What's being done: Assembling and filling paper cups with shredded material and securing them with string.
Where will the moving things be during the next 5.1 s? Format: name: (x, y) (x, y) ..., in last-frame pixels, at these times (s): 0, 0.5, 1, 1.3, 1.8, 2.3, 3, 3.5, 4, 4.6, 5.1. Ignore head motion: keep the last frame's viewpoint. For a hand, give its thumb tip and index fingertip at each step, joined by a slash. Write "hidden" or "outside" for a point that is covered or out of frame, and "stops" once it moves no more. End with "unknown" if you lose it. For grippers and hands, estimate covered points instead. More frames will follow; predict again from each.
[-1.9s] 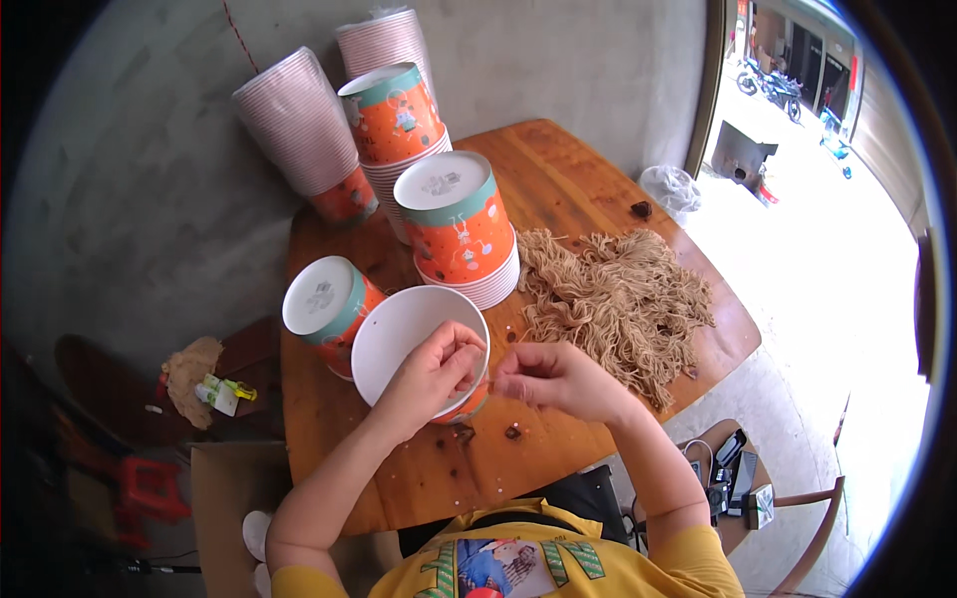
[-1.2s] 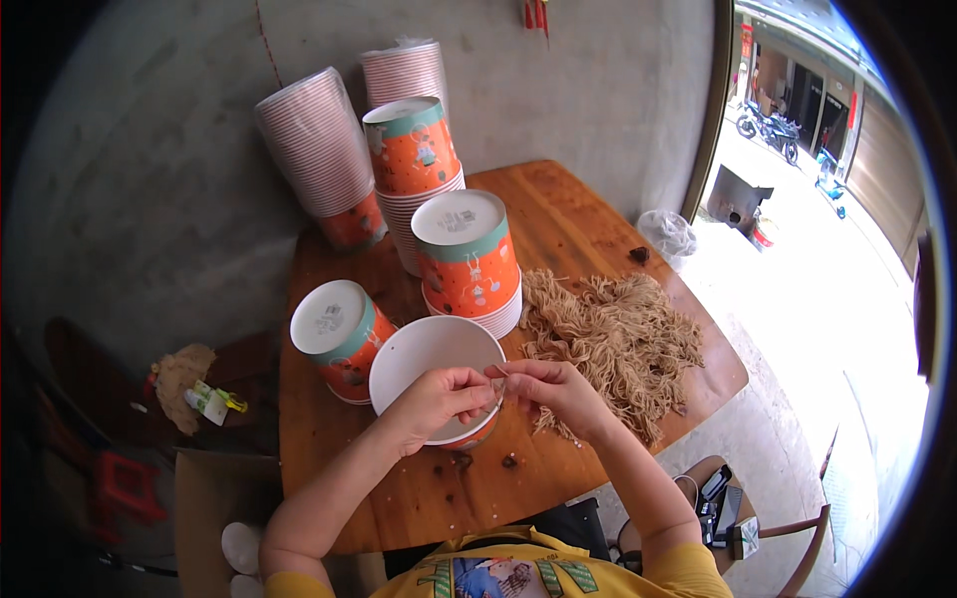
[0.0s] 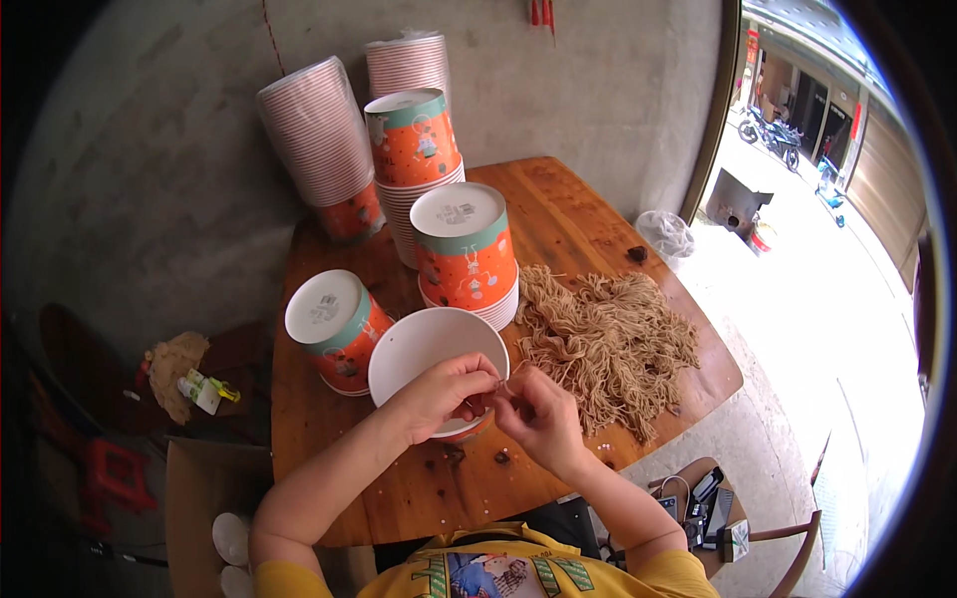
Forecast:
orange and teal paper cup: (440, 374) (439, 373) (441, 367) (439, 366) (438, 363) (441, 364) (441, 364) (440, 363) (438, 357) (459, 379) (463, 379)
piece of tan twine: (499, 389) (511, 399) (500, 388) (495, 390) (490, 392) (496, 391) (497, 389) (497, 395) (507, 395) (443, 403) (447, 394)
left hand: (492, 378)/(496, 386) (490, 393)/(492, 381) (489, 392)/(499, 376) (485, 400)/(491, 375) (482, 392)/(481, 381) (489, 390)/(485, 363) (494, 391)/(492, 359) (478, 382)/(480, 378) (473, 397)/(469, 385) (444, 415)/(433, 413) (436, 432)/(429, 427)
right hand: (496, 400)/(510, 394) (521, 383)/(520, 377) (505, 396)/(512, 391) (501, 399)/(507, 392) (496, 398)/(504, 392) (499, 391)/(505, 390) (505, 394)/(508, 385) (506, 399)/(513, 393) (533, 405)/(537, 398) (458, 396)/(463, 389) (469, 372)/(474, 366)

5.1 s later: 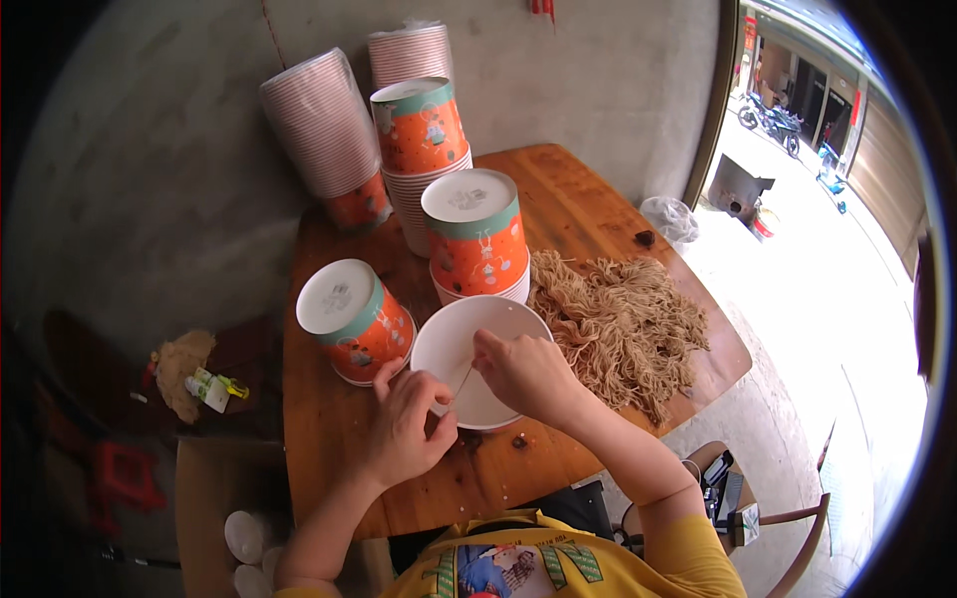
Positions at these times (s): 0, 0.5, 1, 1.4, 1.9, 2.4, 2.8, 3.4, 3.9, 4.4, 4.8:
orange and teal paper cup: (481, 363) (486, 366) (460, 355) (473, 350) (471, 348) (472, 348) (460, 345) (449, 354) (450, 356) (451, 361) (459, 359)
piece of tan twine: (464, 380) (512, 330) (522, 326) (535, 325) (528, 347) (544, 355) (519, 351) (483, 343) (489, 353) (510, 365) (511, 364)
left hand: (454, 418)/(448, 412) (412, 383)/(418, 379) (390, 356)/(395, 352) (529, 378)/(527, 352) (531, 361)/(514, 362) (530, 366)/(516, 361) (493, 382)/(493, 356) (453, 383)/(474, 348) (466, 393)/(488, 359) (501, 375)/(494, 375) (498, 342)/(499, 350)
right hand: (486, 356)/(490, 351) (626, 291)/(616, 277) (664, 316)/(658, 298) (561, 356)/(565, 351) (559, 363)/(563, 340) (563, 352)/(558, 351) (528, 384)/(534, 378) (495, 367)/(508, 361) (501, 374)/(510, 366) (516, 388)/(522, 375) (535, 375)/(531, 364)

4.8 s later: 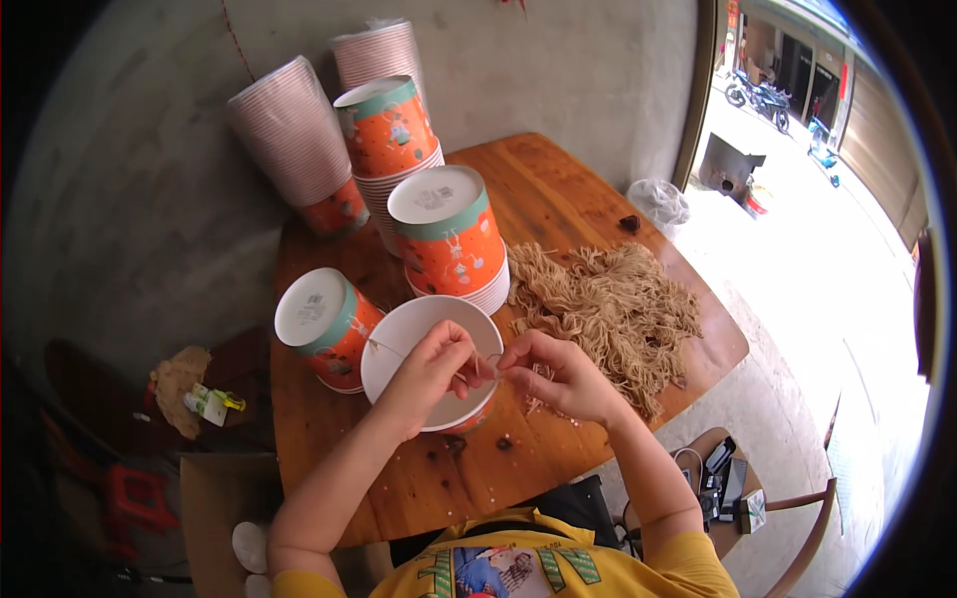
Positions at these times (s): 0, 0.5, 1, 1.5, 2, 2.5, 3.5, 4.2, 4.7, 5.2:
piece of tan twine: (486, 368) (479, 353) (489, 346) (490, 367) (488, 366) (489, 368) (489, 371) (488, 368) (487, 367) (479, 360)
left hand: (471, 345)/(473, 354) (495, 359)/(500, 362) (494, 358)/(499, 368) (489, 356)/(498, 355) (480, 364)/(484, 355) (486, 377)/(483, 354) (482, 375)/(475, 364) (486, 375)/(486, 349) (485, 373)/(483, 347) (481, 367)/(481, 346)
right hand: (511, 378)/(507, 367) (497, 354)/(490, 349) (516, 350)/(516, 337) (493, 386)/(498, 377) (507, 381)/(500, 369) (498, 376)/(504, 361) (498, 380)/(507, 374) (497, 374)/(502, 373) (497, 375)/(505, 373) (504, 376)/(510, 362)

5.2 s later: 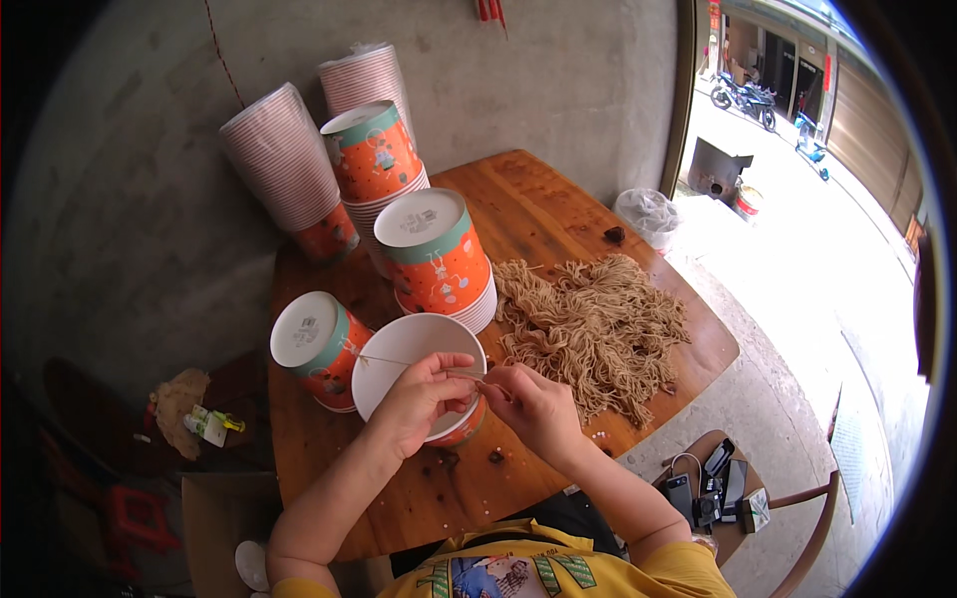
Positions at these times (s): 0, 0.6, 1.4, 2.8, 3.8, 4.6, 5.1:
orange and teal paper cup: (420, 380) (423, 378) (423, 379) (427, 376) (423, 381) (453, 388) (378, 387)
piece of tan twine: (467, 375) (475, 374) (481, 379) (487, 404) (443, 418) (444, 383) hidden
left hand: (468, 382)/(468, 362) (482, 392)/(482, 366) (481, 387)/(477, 367) (472, 400)/(467, 385) (439, 421)/(445, 412) (440, 445)/(446, 436) (313, 342)/(316, 331)
right hand: (491, 390)/(496, 376) (487, 385)/(491, 383) (500, 374)/(495, 378) (511, 408)/(513, 393) (451, 392)/(451, 388) (456, 372)/(456, 367) (444, 345)/(430, 317)

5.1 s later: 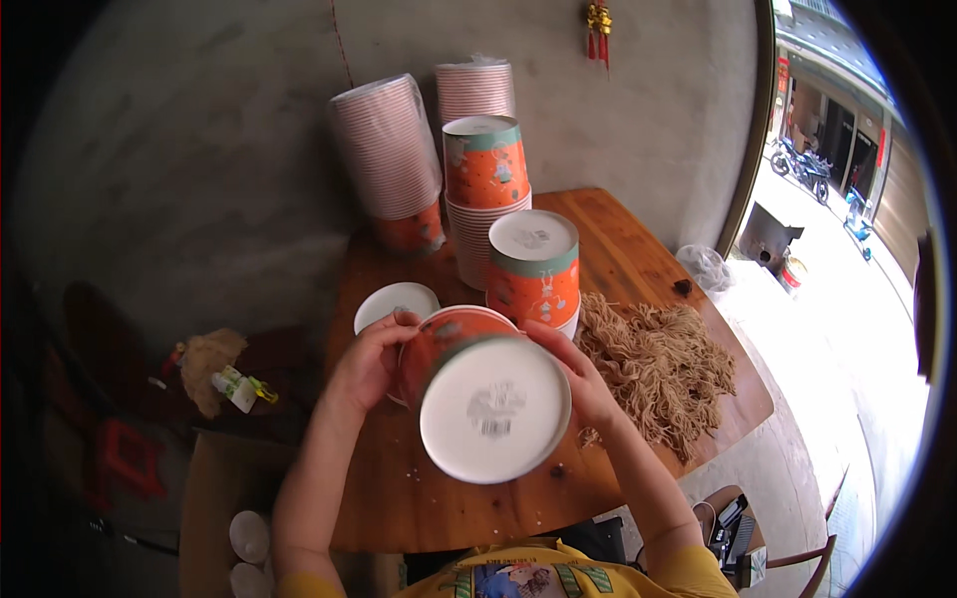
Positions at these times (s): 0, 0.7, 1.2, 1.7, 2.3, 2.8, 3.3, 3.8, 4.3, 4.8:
orange and teal paper cup: (476, 386) (414, 267) (413, 335) (398, 320) stops
orange and teal paper cup: (532, 269) (532, 269) (532, 269) (537, 269) (560, 190) (527, 355) (505, 375) stops
piece of tan twine: hidden hidden hidden hidden hidden hidden (623, 387) (580, 450) (612, 465) (617, 469)
left hand: (414, 329)/(418, 319) (339, 248)/(380, 237) (403, 374)/(367, 315) (382, 343)/(334, 308) (511, 294)/(505, 258) (521, 408)/(540, 381) (522, 430)/(533, 403) (481, 510)/(473, 499) (498, 446)/(503, 424) (515, 425)/(516, 412)
right hand: (545, 358)/(530, 329) (468, 237)/(463, 221) (449, 313)/(450, 303) (517, 266)/(528, 229) (581, 224)/(592, 176) (588, 390)/(586, 380) (577, 403)/(582, 397) (485, 499)/(479, 504) (535, 460)/(537, 462) (541, 443)/(548, 439)

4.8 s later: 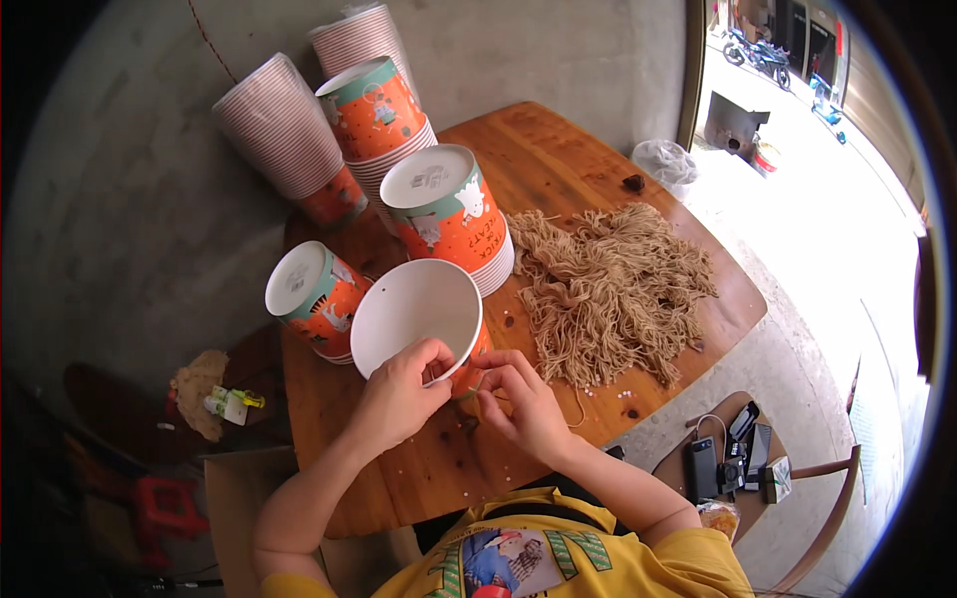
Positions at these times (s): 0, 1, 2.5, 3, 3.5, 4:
piece of tan twine: (577, 410) (578, 408) (465, 362) (474, 367) (495, 349) (476, 323)
left hand: (446, 382)/(445, 367) (451, 374)/(448, 355) (456, 382)/(461, 348) (469, 371)/(478, 358) (477, 341)/(472, 339) (474, 320)/(474, 309)
right hand: (482, 395)/(488, 390) (475, 402)/(480, 395) (471, 365)/(478, 368) (481, 363)/(487, 366) (501, 346)/(505, 348) (488, 326)/(488, 323)

